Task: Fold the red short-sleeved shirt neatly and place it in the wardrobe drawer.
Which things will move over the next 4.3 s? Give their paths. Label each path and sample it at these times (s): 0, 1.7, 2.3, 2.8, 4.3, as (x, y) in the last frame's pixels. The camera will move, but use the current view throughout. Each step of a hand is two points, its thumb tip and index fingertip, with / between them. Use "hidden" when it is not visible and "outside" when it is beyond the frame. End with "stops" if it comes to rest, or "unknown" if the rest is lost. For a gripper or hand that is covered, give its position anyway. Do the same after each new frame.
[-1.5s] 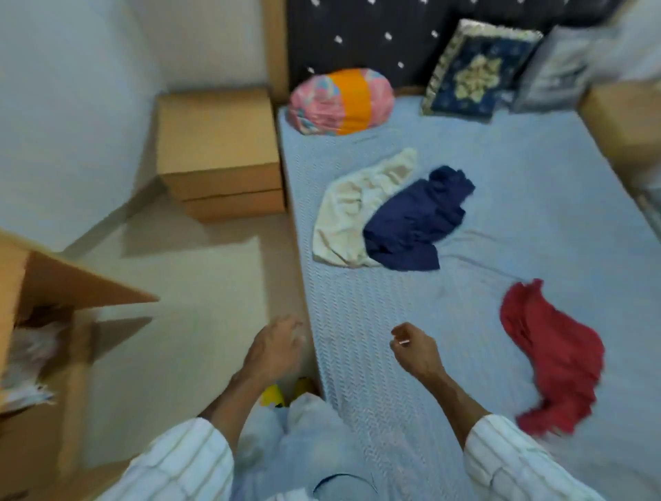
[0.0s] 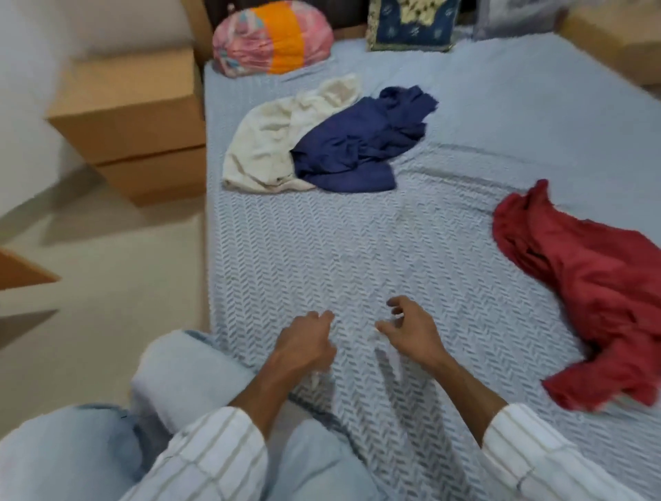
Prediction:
red polo shirt: (597, 289) (382, 273) (374, 254) (366, 234) (361, 157)
left hand: (337, 343)/(330, 317) (367, 260)/(364, 250) (335, 208)/(323, 205) (345, 207)/(328, 169) outside
right hand: (378, 321)/(392, 302) (397, 232)/(409, 209) (384, 188)/(394, 190) (369, 105)/(365, 106) outside

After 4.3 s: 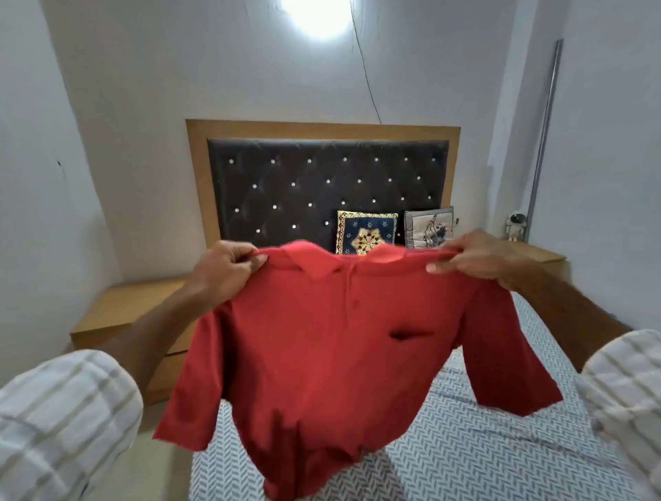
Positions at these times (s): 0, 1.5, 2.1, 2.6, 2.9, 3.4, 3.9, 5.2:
red polo shirt: (341, 356) (320, 220) (343, 393) (350, 455) (353, 456) (357, 471) (355, 471) (360, 475)
left hand: (266, 253)/(258, 269) (255, 186)/(264, 168) (266, 454)/(274, 452) outside outside outside outside outside
right hand: (426, 270)/(428, 261) (410, 187)/(403, 177) (462, 442)/(431, 429) outside outside outside outside outside

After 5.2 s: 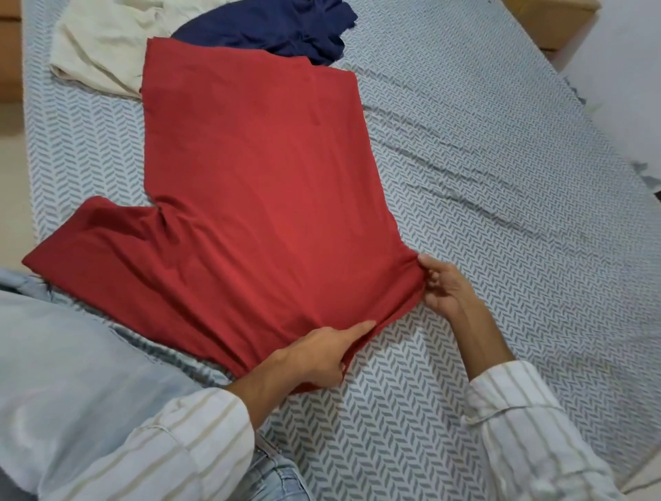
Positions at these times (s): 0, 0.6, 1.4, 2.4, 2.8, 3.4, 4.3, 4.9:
red polo shirt: (268, 212) (268, 208) (269, 197) (338, 161) (289, 183) (257, 208) (260, 225) (247, 217)
left hand: (339, 363)/(371, 317) (343, 355)/(373, 331) (382, 304)/(391, 297) (437, 230)/(446, 211) (409, 252)/(415, 248) (323, 349)/(350, 313) (66, 260)/(33, 258) (49, 269)/(43, 272)
right hand: (414, 263)/(415, 259) (419, 259)/(417, 262) (456, 260)/(471, 257) (465, 261)/(468, 261) (464, 258)/(467, 261) (423, 278)/(428, 262) (161, 332)/(172, 329) (111, 268)/(126, 270)

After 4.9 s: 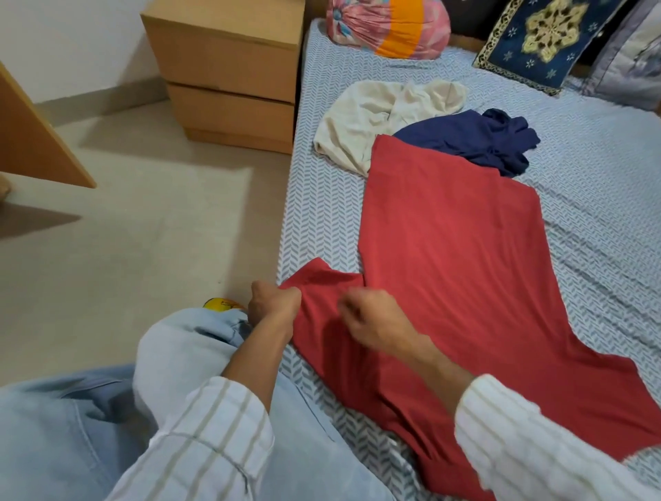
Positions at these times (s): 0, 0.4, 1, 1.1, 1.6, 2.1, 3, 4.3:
red polo shirt: (460, 305) (447, 258) (454, 255) (438, 278) (418, 261) (413, 257) (435, 248) (485, 261)
left hand: (291, 295)/(279, 293) (284, 306)/(280, 302) (327, 289)/(328, 263) (344, 269)/(347, 244) (371, 245)/(353, 257) (371, 241)/(362, 250) (378, 228)/(355, 244) (529, 192)/(530, 190)
right hand: (342, 312)/(348, 317) (314, 254)/(315, 255) (367, 227)/(364, 221) (386, 208)/(382, 203) (387, 146)/(387, 148) (390, 133)/(384, 128) (424, 149)/(428, 138) (565, 252)/(554, 255)

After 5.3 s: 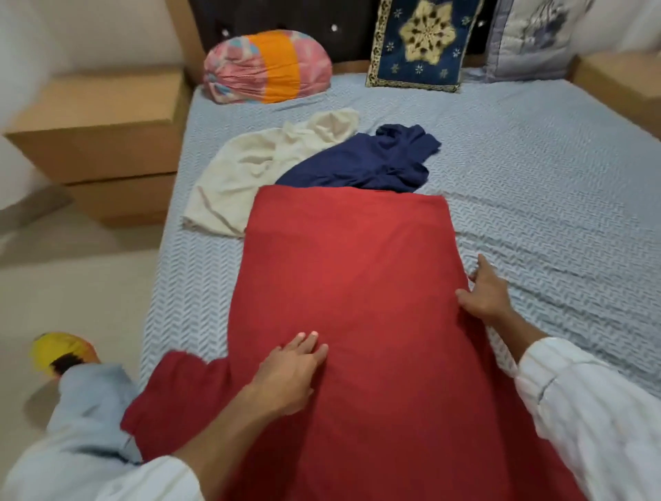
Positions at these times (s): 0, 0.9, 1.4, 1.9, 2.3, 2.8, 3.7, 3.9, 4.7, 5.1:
red polo shirt: (362, 346) (344, 379) (329, 383) (349, 352) (367, 343) (366, 312) (378, 313) (381, 319) (389, 321) (393, 334)
left hand: (307, 385)/(327, 339) (136, 431)/(127, 438) (139, 434)/(122, 429) (318, 494)/(338, 454) (256, 331)/(263, 326) (261, 208)/(252, 205) (328, 195)/(330, 197) (336, 207)/(340, 209) (355, 200)/(352, 207) (301, 299)/(299, 292)
right hand: (457, 292)/(481, 261) (207, 452)/(207, 436) (236, 355)/(229, 371) (255, 368)/(283, 340) (276, 356)/(290, 367) (285, 358)/(300, 368) (330, 361)/(350, 376) (335, 360)/(355, 376) (342, 361)/(358, 373) (338, 359)/(348, 371)

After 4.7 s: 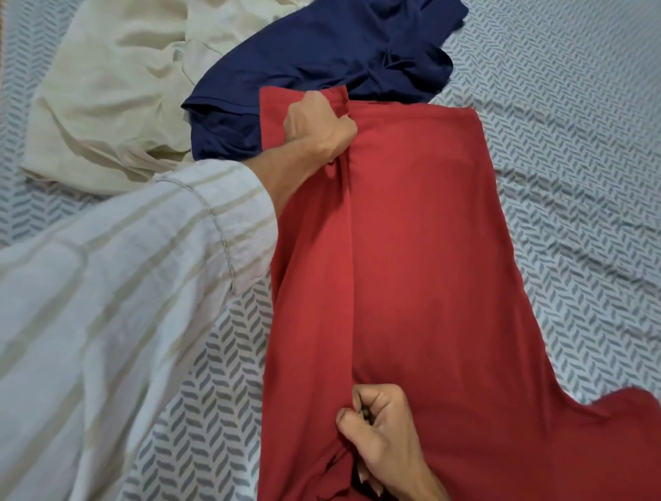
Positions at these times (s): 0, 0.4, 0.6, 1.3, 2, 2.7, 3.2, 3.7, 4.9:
red polo shirt: (408, 341) (419, 369) (429, 413) outside outside (426, 477) (424, 495) (422, 461) outside
left hand: (340, 122)/(334, 134) (264, 320)/(259, 302) (275, 496)/(241, 491) outside outside outside outside outside outside
right hand: (339, 413)/(366, 433) (334, 408)/(352, 437) (337, 405)/(344, 437) (363, 452)/(368, 484) (379, 467)/(399, 480) (475, 490)/outside (448, 498)/(448, 458) (381, 397)/(381, 402) outside

